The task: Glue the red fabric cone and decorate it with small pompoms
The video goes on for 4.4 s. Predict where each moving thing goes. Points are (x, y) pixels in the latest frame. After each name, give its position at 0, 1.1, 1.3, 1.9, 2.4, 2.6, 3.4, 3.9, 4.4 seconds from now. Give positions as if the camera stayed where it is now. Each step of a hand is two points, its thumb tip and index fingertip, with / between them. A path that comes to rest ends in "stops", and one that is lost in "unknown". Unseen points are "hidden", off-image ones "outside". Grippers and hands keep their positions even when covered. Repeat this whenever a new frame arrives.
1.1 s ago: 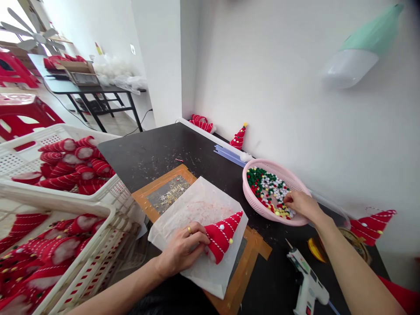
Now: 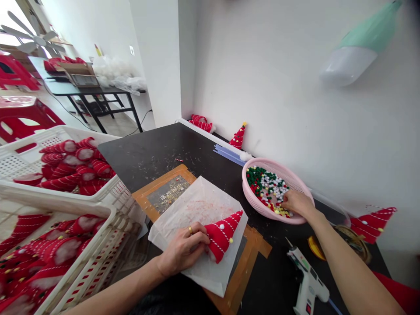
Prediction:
right hand: (285, 204)/(286, 205) (237, 220)/(237, 227) (244, 215)/(240, 217) (282, 193)/(280, 196) unknown

